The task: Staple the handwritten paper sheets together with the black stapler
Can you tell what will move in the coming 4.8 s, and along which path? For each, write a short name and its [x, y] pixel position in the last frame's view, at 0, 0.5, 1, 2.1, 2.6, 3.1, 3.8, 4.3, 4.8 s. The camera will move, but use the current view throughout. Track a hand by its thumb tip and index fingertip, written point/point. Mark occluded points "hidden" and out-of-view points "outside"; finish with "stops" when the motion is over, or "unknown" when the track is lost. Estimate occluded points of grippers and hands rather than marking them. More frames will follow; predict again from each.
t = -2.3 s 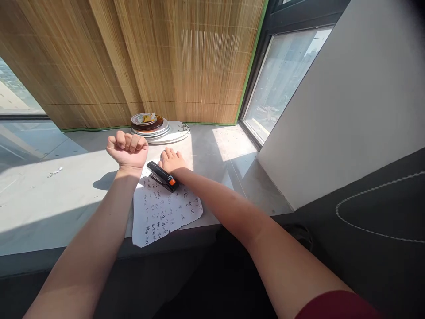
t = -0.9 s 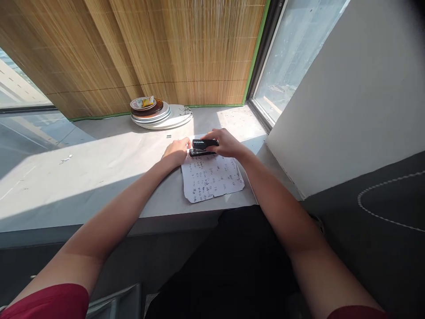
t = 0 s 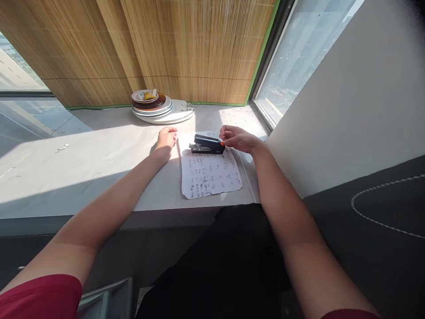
black stapler: [208, 144] [206, 144] [201, 133] [208, 146] [208, 147] [208, 147] [208, 147] [207, 144] [208, 143]
small strip of staples: hidden hidden hidden hidden [193, 131] hidden hidden [238, 130] [238, 130]
left hand: [178, 133]/[176, 131] [180, 128]/[180, 128] [183, 131]/[184, 129] [188, 122]/[183, 124] [197, 133]/[192, 129] [181, 126]/[180, 126] [179, 128]/[173, 130] [196, 137]/[191, 134] [202, 147]/[195, 141]
right hand: [220, 144]/[225, 138] [205, 150]/[201, 141] [202, 141]/[195, 135] [204, 150]/[204, 142] [198, 142]/[190, 138] unknown

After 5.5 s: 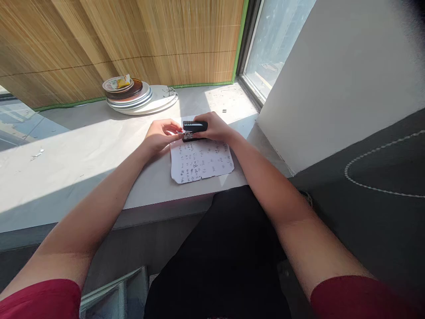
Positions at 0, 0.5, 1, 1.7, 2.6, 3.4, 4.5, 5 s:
black stapler: [195, 130] [195, 131] [196, 132] [217, 110] [209, 124] stops
handwritten paper sheets: [201, 156] [201, 156] [201, 156] [178, 165] [184, 170] stops
left hand: [188, 135]/[181, 133] [187, 137]/[181, 135] [187, 140]/[183, 125] [181, 140]/[178, 141] [194, 149]/[202, 135] [195, 149]/[202, 135] [193, 149]/[200, 130] [194, 148]/[200, 129]
right hand: [191, 139]/[196, 130] [191, 137]/[195, 129] [194, 141]/[195, 132] [208, 115]/[211, 107] [200, 127]/[194, 120] [198, 125]/[194, 120] [197, 123]/[195, 117] [197, 126]/[193, 120]

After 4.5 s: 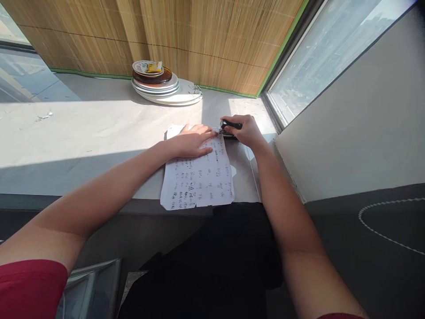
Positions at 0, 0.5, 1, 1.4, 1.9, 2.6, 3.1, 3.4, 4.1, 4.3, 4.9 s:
black stapler: [231, 128] [229, 130] [228, 130] [226, 131] [224, 131] [224, 131] [223, 131] [223, 131] [226, 129] [225, 129] [232, 128]
right hand: [221, 127]/[218, 120] [219, 130]/[216, 123] [218, 131]/[215, 123] [217, 131]/[214, 126] [214, 129]/[213, 128] [213, 130]/[213, 128] [214, 132]/[212, 127] [213, 132]/[212, 130] [220, 129]/[216, 125] [223, 129]/[216, 124] [228, 132]/[229, 119]

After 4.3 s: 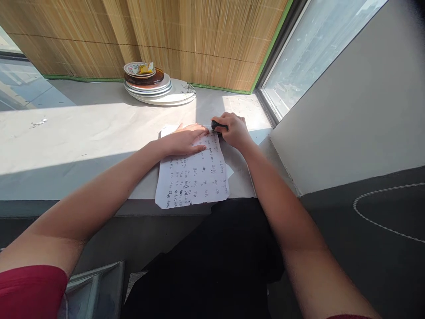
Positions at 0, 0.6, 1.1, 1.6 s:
black stapler: [220, 127] [227, 125] [228, 113] [219, 132]
left hand: [205, 148]/[211, 136] [203, 149]/[214, 135] [195, 123]/[203, 114] [174, 105]/[179, 111]
right hand: [217, 127]/[211, 122] [223, 129]/[223, 116] [228, 117]/[229, 108] [219, 138]/[219, 130]

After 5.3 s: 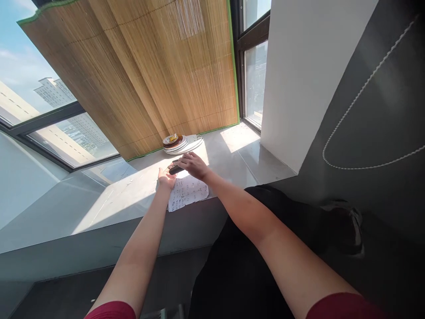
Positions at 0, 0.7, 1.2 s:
black stapler: [177, 167] [185, 167] [187, 173]
left hand: [164, 160]/[177, 162] [158, 161]/[168, 168] [180, 156]/[181, 154]
right hand: [182, 164]/[178, 167] [189, 173]/[190, 169] [193, 178]/[192, 172]

